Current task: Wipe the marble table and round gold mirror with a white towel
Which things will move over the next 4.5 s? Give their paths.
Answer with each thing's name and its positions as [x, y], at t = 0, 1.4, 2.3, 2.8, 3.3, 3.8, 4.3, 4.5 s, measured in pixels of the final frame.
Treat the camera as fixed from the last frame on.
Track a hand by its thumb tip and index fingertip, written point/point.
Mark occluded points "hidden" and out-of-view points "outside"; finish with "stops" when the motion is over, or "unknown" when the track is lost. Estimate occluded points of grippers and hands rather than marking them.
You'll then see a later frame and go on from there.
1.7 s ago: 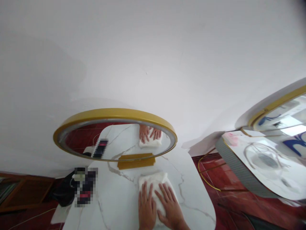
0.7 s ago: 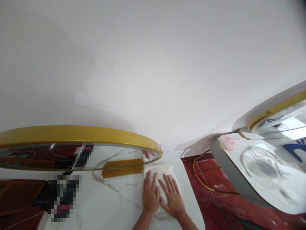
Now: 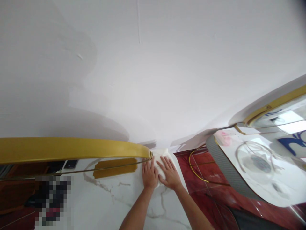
white towel: [161, 165] [157, 212] outside [77, 216] [79, 194] [84, 181] [84, 183] [83, 190]
left hand: [153, 169]/[153, 157] [150, 223]/[152, 206] outside [68, 224]/[70, 208] [75, 197]/[75, 185] [79, 185]/[79, 173] [79, 186]/[78, 175] [80, 193]/[78, 181]
right hand: [161, 175]/[158, 161] outside/[157, 214] outside outside/[76, 215] [77, 208]/[79, 191] [81, 194]/[84, 179] [82, 197]/[83, 181] [82, 204]/[83, 188]

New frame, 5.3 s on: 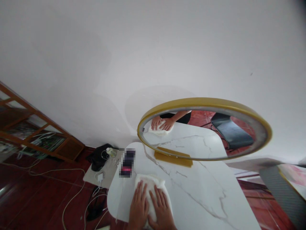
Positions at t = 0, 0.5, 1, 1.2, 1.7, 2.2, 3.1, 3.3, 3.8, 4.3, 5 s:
white towel: [150, 194] [144, 198] [171, 201] [170, 198] [171, 184] [171, 179] [176, 193] [180, 191] [199, 179] stops
left hand: [145, 199]/[147, 186] [139, 204]/[141, 190] [162, 204]/[167, 190] [163, 200]/[168, 187] unknown
right hand: [150, 216]/[151, 193] [144, 222]/[145, 197] [169, 223]/[170, 200] [169, 217]/[171, 195] [170, 197]/[171, 179] [170, 192]/[171, 175] [170, 212]/[175, 190] [179, 205]/[188, 193] [192, 183]/[199, 176] [185, 172]/[188, 162] [188, 174]/[188, 163]

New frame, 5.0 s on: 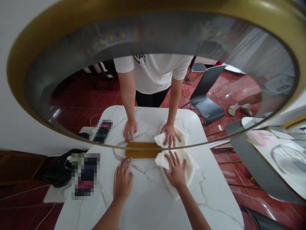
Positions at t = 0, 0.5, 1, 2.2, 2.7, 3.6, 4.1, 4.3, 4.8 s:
white towel: [177, 170] [178, 170] [168, 171] [162, 174] [168, 172] [164, 171] [173, 172] [162, 171] [160, 173]
right hand: [166, 167]/[166, 154] [166, 167]/[167, 155] [156, 169]/[158, 157] [149, 169]/[150, 157] [157, 165]/[158, 154] [152, 167]/[153, 155] [160, 166]/[161, 155] [148, 167]/[150, 155] [147, 169]/[149, 156]

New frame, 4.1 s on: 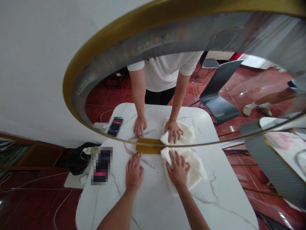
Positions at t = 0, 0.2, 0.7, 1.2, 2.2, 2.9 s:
white towel: [183, 169] [171, 167] [169, 169] [165, 168] [159, 166] [191, 174]
right hand: [169, 162]/[171, 152] [158, 163]/[159, 151] [157, 164]/[158, 152] [152, 164]/[151, 153] [146, 159]/[145, 148] [178, 164]/[179, 153]

